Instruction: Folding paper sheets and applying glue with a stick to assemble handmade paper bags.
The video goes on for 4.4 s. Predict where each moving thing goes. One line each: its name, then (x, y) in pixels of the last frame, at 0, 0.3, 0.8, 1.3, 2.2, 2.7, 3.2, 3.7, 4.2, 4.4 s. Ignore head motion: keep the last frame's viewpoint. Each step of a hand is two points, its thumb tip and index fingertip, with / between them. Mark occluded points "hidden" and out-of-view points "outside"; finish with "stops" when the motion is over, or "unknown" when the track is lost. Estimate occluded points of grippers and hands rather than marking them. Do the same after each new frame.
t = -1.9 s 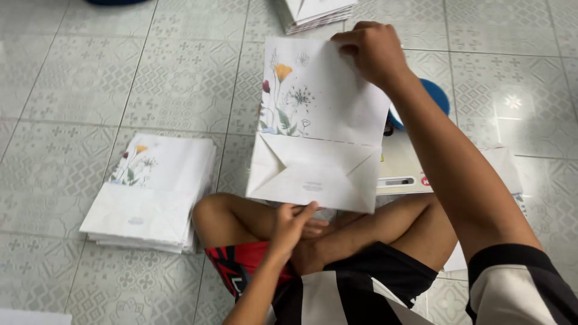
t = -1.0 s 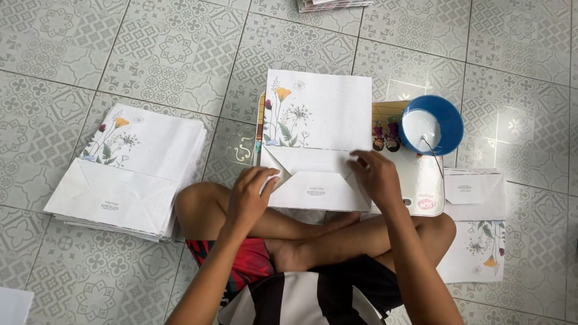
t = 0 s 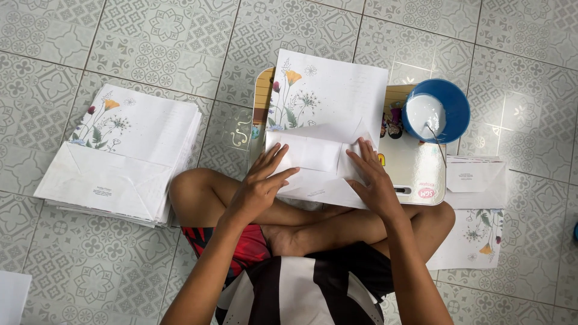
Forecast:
thin glue applicator stick: (437, 143) (437, 143) (437, 143) (437, 143) (447, 151) (436, 153) (442, 127) (444, 118) (448, 117) (449, 123)
left hand: (290, 181)/(300, 170) (292, 198)/(297, 153) (292, 192)/(303, 133) (302, 182)/(301, 130) (305, 152)/(297, 126) (306, 152)/(297, 126) (305, 151)/(298, 126) (304, 148)/(297, 126) (305, 147)/(297, 126) (303, 144)/(291, 122)
right hand: (347, 182)/(347, 151) (333, 191)/(338, 144) (329, 196)/(333, 132) (329, 195)/(334, 131) (441, 153)/(467, 149) (439, 160)/(440, 151) (454, 149)/(457, 141) (455, 143)/(458, 135) (470, 148)/(468, 141) (472, 157)/(467, 150)

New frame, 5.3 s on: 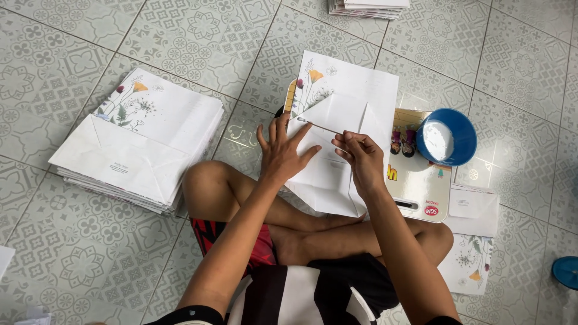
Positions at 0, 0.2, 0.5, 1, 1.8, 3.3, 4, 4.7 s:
thin glue applicator stick: (323, 127) (323, 128) (323, 127) (347, 115) (325, 130) (391, 125) (402, 157) (391, 144)
right hand: (347, 135)/(344, 134) (343, 135)/(340, 134) (344, 134)/(342, 134) (368, 123)/(365, 123) (337, 136)/(335, 136) (409, 144)/(406, 142) (418, 173)/(415, 172) (405, 159)/(404, 156)

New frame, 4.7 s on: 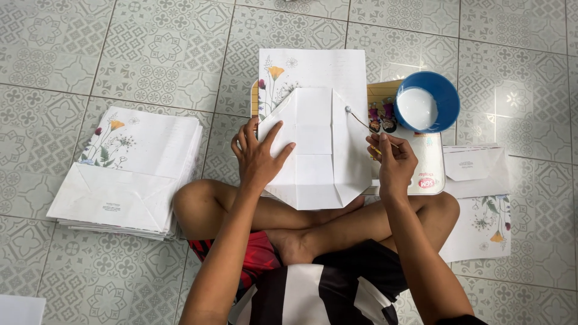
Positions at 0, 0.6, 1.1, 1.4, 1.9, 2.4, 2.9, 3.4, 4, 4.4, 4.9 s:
white floral paper bag: (314, 125) (313, 127) (312, 128) (311, 129) (311, 128) (308, 129) (308, 130) (312, 130) (314, 105) (314, 108) (311, 101)
thin glue applicator stick: (363, 125) (359, 98) (380, 107) (356, 106) (265, 92) (296, 104) (324, 100) (318, 110) (343, 139) (340, 147) (336, 163)
left hand: (294, 145)/(281, 124) (293, 147)/(279, 126) (302, 161)/(280, 127) (299, 154)/(282, 138) (292, 150)/(282, 131) (289, 151)/(281, 130) (292, 154)/(282, 131) (297, 153)/(286, 130) (298, 129)/(292, 118) (289, 152)/(289, 132) (287, 146)/(286, 127)
right hand: (383, 137)/(382, 134) (383, 115)/(382, 113) (409, 131)/(407, 127) (385, 122)/(381, 119) (303, 97)/(295, 99) (333, 106)/(324, 108) (359, 107)/(351, 106) (356, 113)/(347, 115) (384, 143)/(373, 143) (379, 147)/(370, 148) (375, 162)/(366, 163)

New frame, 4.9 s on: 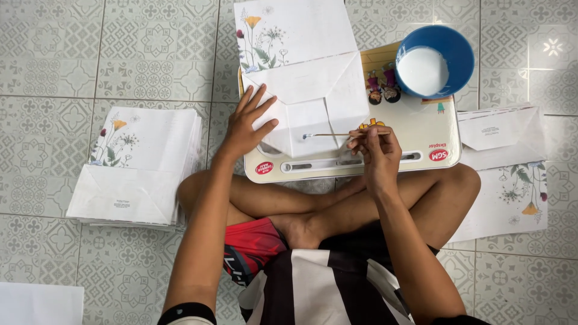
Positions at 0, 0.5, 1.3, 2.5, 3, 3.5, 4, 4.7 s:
white floral paper bag: (299, 67) (305, 71) (303, 72) (303, 75) (305, 74) (302, 75) (307, 77) (308, 79)
thin glue applicator stick: (331, 135) (294, 127) (282, 128) (282, 127) (312, 143) (371, 155) (375, 148) (363, 165)
left hand: (279, 121)/(277, 100) (270, 132)/(277, 102) (267, 131)/(276, 106) (269, 133)/(279, 106) (269, 132)/(279, 101) (295, 134)/(282, 102) stops
right hand: (375, 129)/(366, 130) (322, 102)/(320, 107) (306, 108)/(302, 113) (300, 100)/(297, 108) (341, 118)/(337, 124) (420, 161)/(410, 161) (411, 155)/(404, 156) (387, 169)/(384, 170)

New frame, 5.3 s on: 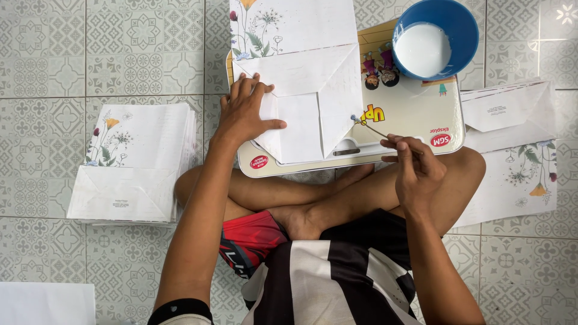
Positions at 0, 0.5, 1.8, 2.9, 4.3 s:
thin glue applicator stick: (375, 131) (353, 154) (338, 164) (340, 162) (299, 170)
left hand: (282, 124)/(272, 90) (282, 123)/(272, 90) (289, 120)/(270, 84) stops
right hand: (401, 139)/(395, 141) (381, 154)/(377, 156) (352, 187)/(354, 181) (350, 178)/(352, 174) (307, 186)/(307, 182)

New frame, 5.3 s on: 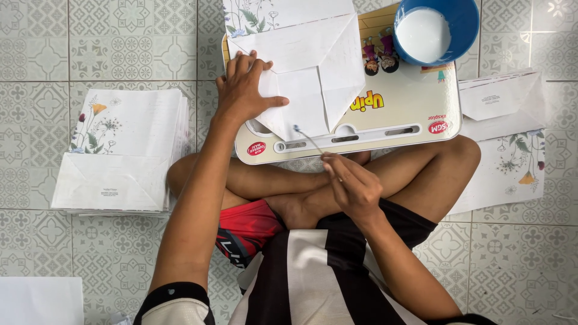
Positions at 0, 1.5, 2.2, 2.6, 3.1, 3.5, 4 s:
thin glue applicator stick: (312, 143) (357, 127) (452, 52) stops
left hand: (287, 105)/(268, 65) (288, 106)/(268, 65) (285, 115)/(270, 71) (284, 94)/(267, 75) (299, 81)/(277, 52) (301, 82)/(279, 52) (289, 35)/(282, 41)
right hand: (327, 164)/(327, 159) (375, 147)/(375, 139) (477, 72)/(480, 68) (450, 53)/(478, 26) (430, 124)/(442, 118) (294, 171)/(295, 151) (284, 124)/(292, 86)

